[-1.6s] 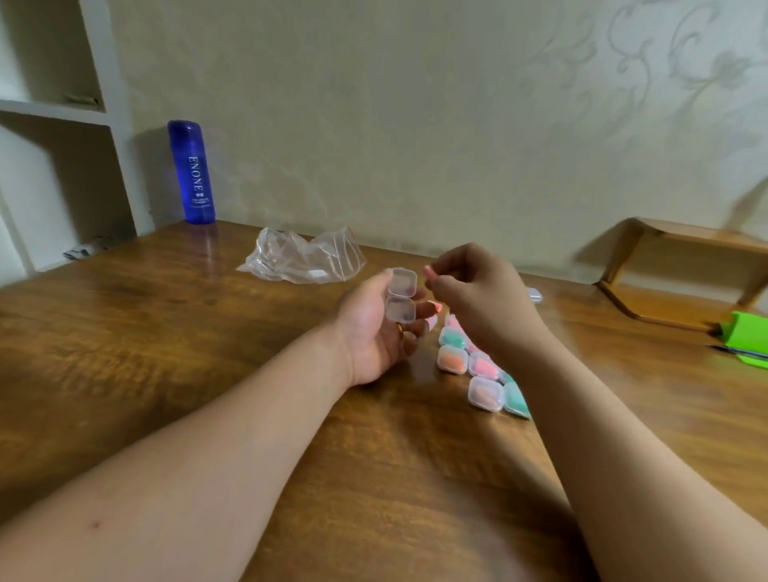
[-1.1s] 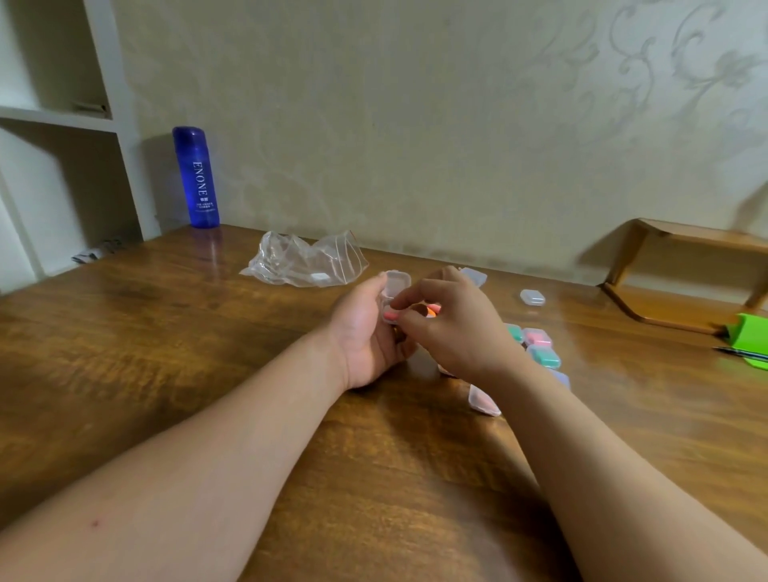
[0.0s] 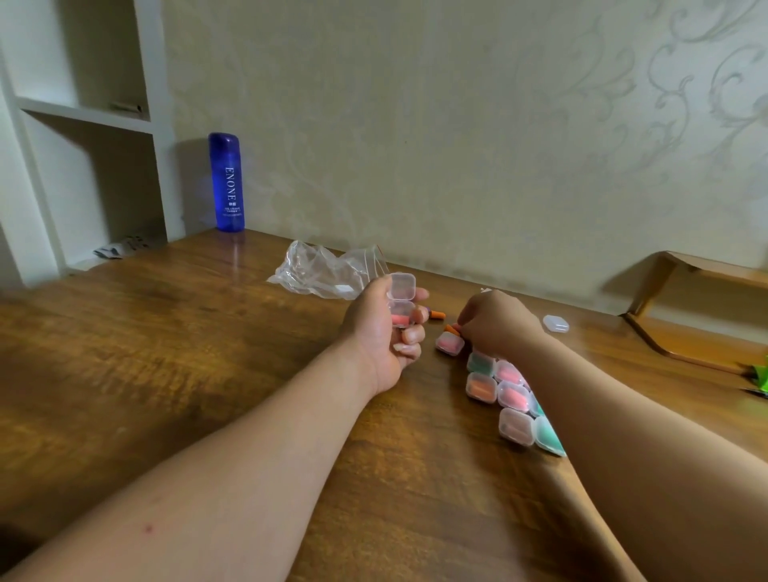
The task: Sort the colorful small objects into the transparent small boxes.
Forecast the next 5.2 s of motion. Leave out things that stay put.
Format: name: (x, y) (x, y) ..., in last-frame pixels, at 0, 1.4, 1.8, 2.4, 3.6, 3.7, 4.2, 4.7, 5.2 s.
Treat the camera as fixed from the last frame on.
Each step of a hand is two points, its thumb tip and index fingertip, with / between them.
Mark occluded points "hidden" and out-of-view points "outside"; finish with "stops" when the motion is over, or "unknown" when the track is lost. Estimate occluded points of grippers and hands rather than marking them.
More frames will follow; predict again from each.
small square clear box: (402, 302) (438, 323) (426, 325) (437, 328) (469, 498) (459, 478) (493, 395) (473, 411) (473, 411)
pink foam earplug: (401, 320) (433, 341) (423, 332) hidden hidden hidden hidden (471, 416) (471, 416)
pink foam earplug: hidden (437, 331) (427, 327) hidden hidden hidden hidden (476, 407) (476, 407)
left hand: (400, 287)/(425, 300) (420, 287)/(464, 328) (410, 277)/(467, 325) (446, 321)/(464, 313) (416, 314)/(426, 306) (416, 314)/(428, 305) (418, 309)/(427, 301) (408, 297)/(426, 298) (451, 281)/(462, 263)
right hand: (460, 326)/(460, 324) (483, 304)/(462, 294) (443, 309)/(434, 317) (451, 326)/(466, 271) (427, 469)/(435, 429) (441, 519)/(439, 475) (482, 403)/(468, 389) (491, 359)/(486, 348) (550, 323)/(541, 301)

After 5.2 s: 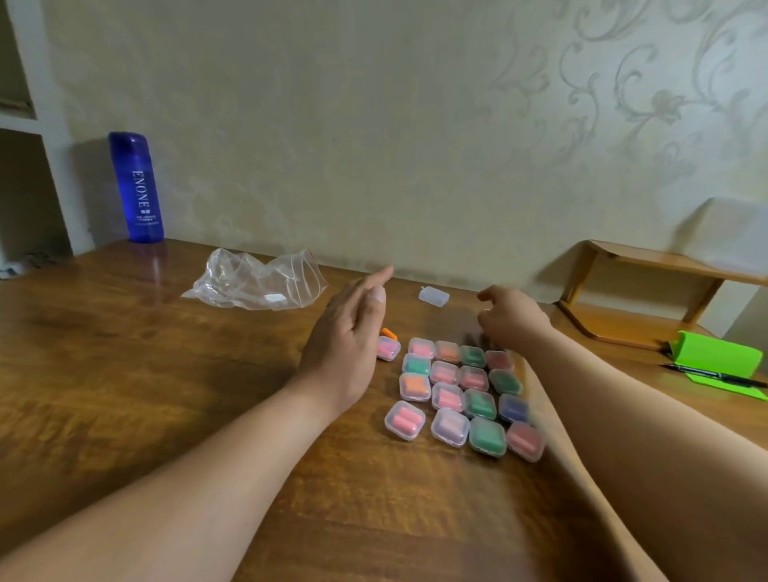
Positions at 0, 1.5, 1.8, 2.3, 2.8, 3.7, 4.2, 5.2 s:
small square clear box: hidden (399, 325) (409, 336) (408, 337) (405, 332) (395, 355) (306, 303) (332, 302)
orange foam earplug: (376, 319) (376, 319) (376, 319) (376, 319) (376, 319) (376, 319) (376, 319) (371, 276)
left hand: (375, 285)/(389, 264) (400, 326)/(403, 307) (406, 337)/(416, 310) (407, 344)/(415, 319) (390, 330)/(403, 312) (402, 308)/(438, 346) (298, 276)/(334, 299) (323, 273)/(357, 298)
right hand: (486, 317)/(478, 295) (416, 308)/(416, 305) (412, 319)/(418, 327) (408, 324)/(416, 331) (424, 324)/(426, 323) (418, 310)/(404, 314) (408, 276)/(401, 281) (376, 278)/(380, 278)

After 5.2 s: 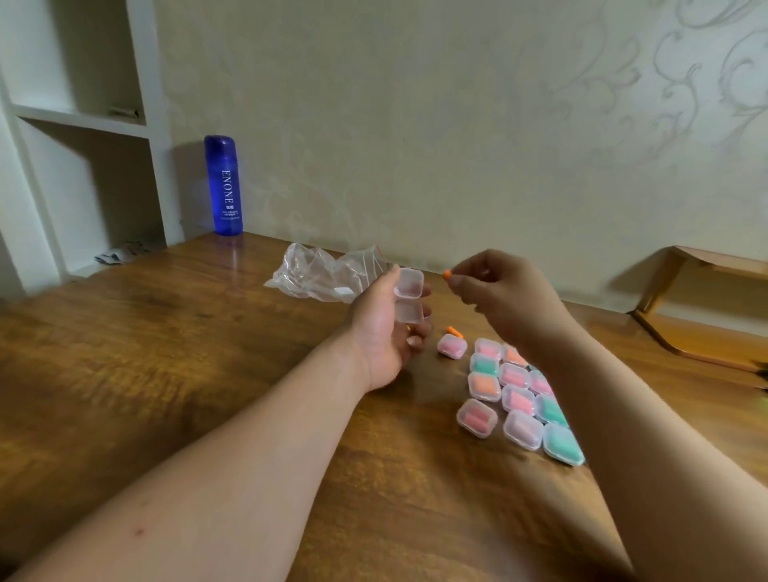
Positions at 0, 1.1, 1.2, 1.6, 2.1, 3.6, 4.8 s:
small square clear box: (408, 298) (407, 297) (406, 298) (412, 298) (441, 316) (452, 321) (442, 367)
orange foam earplug: (448, 275) (407, 316) (406, 317) (410, 318) (440, 335) hidden hidden
orange foam earplug: (455, 331) (455, 331) (455, 329) (454, 321) (453, 307) hidden hidden
left hand: (398, 270)/(429, 295) (398, 273)/(433, 295) (399, 272)/(433, 295) (402, 273)/(437, 297) (436, 287)/(468, 316) (462, 302)/(486, 313) (383, 280)/(389, 277)
right hand: (451, 277)/(454, 277) (460, 322)/(452, 319) (452, 327)/(449, 325) (469, 305)/(461, 295) (464, 306)/(465, 306) (447, 331)/(464, 298) (439, 366)/(451, 363)

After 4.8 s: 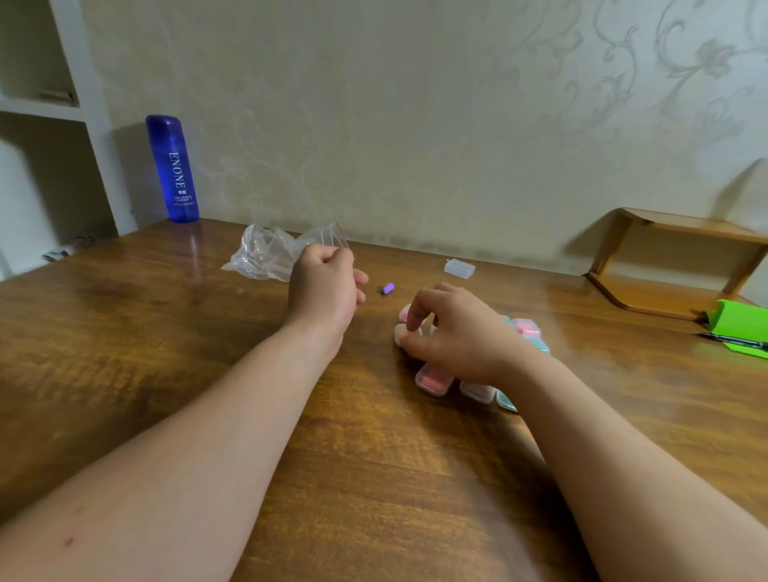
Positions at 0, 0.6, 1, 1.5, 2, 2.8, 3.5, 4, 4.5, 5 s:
rectangular clear box: (460, 269) (460, 269) (451, 266) (433, 245) (442, 280) (452, 275) (461, 271) (421, 284) (320, 255) (332, 263)
left hand: (338, 253)/(346, 250) (371, 252)/(389, 251) (368, 256)/(383, 251) (401, 264)/(395, 241) (443, 294)/(444, 252) (419, 249)/(438, 282) (459, 291)/(471, 282) (414, 243)/(453, 280) (316, 245)/(335, 251) (325, 247)/(352, 262)
right hand: (398, 333)/(409, 329) (465, 257)/(454, 254) (455, 276)/(452, 263) (436, 248)/(433, 225) (446, 275)/(447, 285) (435, 246)/(404, 291) (486, 256)/(466, 274) (462, 261)/(449, 269) (407, 271)/(401, 259) (395, 281)/(388, 275)

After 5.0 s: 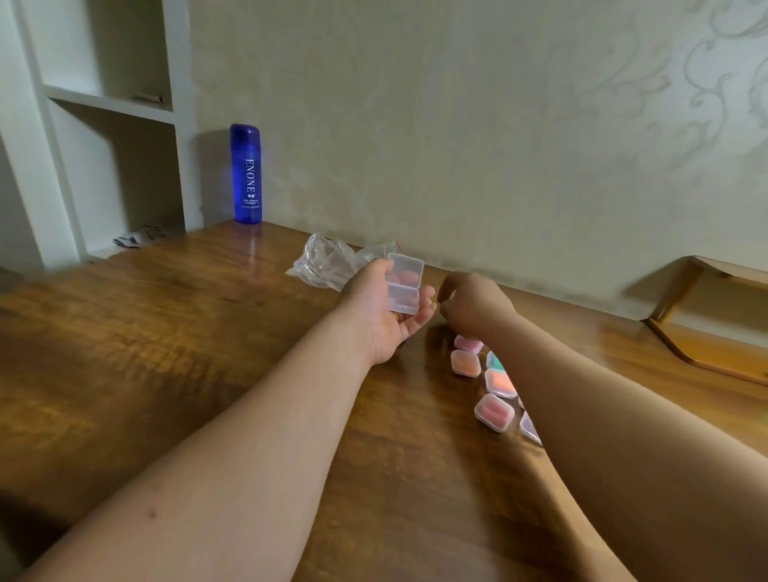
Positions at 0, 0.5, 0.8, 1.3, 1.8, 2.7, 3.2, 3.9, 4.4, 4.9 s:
rectangular clear box: (403, 283) (436, 297) (436, 295) (378, 263) (402, 275) (454, 303) (457, 304) (454, 316) (459, 312) (464, 313)
purple foam earplug: (441, 313) (437, 315) (435, 317) (374, 284) (395, 295) (446, 323) (443, 321) (442, 321) hidden hidden
purple foam earplug: (403, 335) (403, 335) (403, 335) (403, 335) (445, 311) (451, 317) (445, 314) (444, 316) hidden hidden
left hand: (393, 265)/(416, 283) (433, 284)/(452, 294) (429, 278)/(453, 292) (366, 249)/(392, 262) (391, 258)/(416, 272) (448, 282)/(473, 300) (441, 274)/(475, 298) (452, 308)/(469, 300) (476, 310)/(486, 313) (475, 306)/(485, 313)
right hand: (451, 306)/(443, 299) (449, 301)/(441, 287) (451, 298)/(437, 289) (423, 331)/(397, 309) (457, 315)/(448, 305) (467, 298)/(452, 292) (499, 281)/(473, 302) (455, 335)/(469, 295) (465, 330)/(474, 288) (481, 307)/(473, 301)

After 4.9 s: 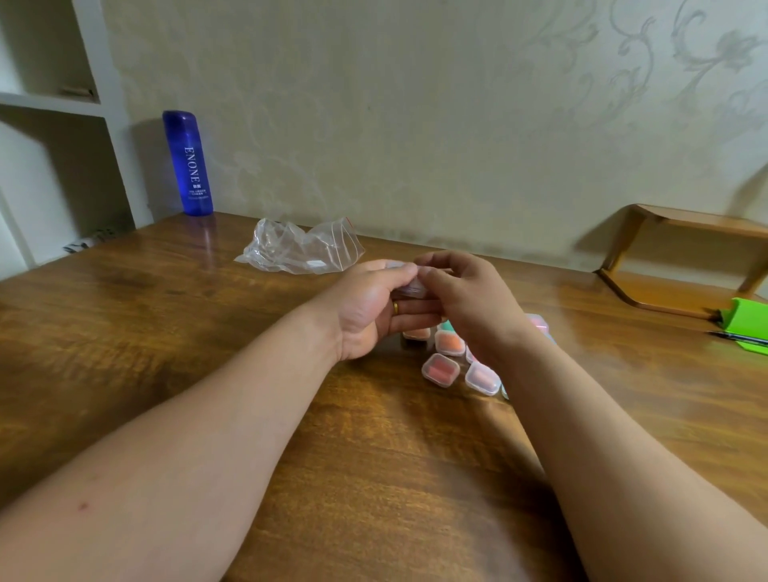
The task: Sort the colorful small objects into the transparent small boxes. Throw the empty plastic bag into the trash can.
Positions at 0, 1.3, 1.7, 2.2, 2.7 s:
rectangular clear box: (407, 280) (404, 351) (404, 351) (404, 351) hidden
clear plastic bag: (300, 246) (300, 246) (291, 242) (258, 241) outside
left hand: (416, 271)/(429, 277) (340, 240)/(351, 243) (273, 253)/(279, 245) (240, 245)/(256, 237) unknown
right hand: (423, 272)/(416, 266) (393, 323)/(396, 308) (360, 266)/(347, 259) (328, 266)/(307, 259) outside

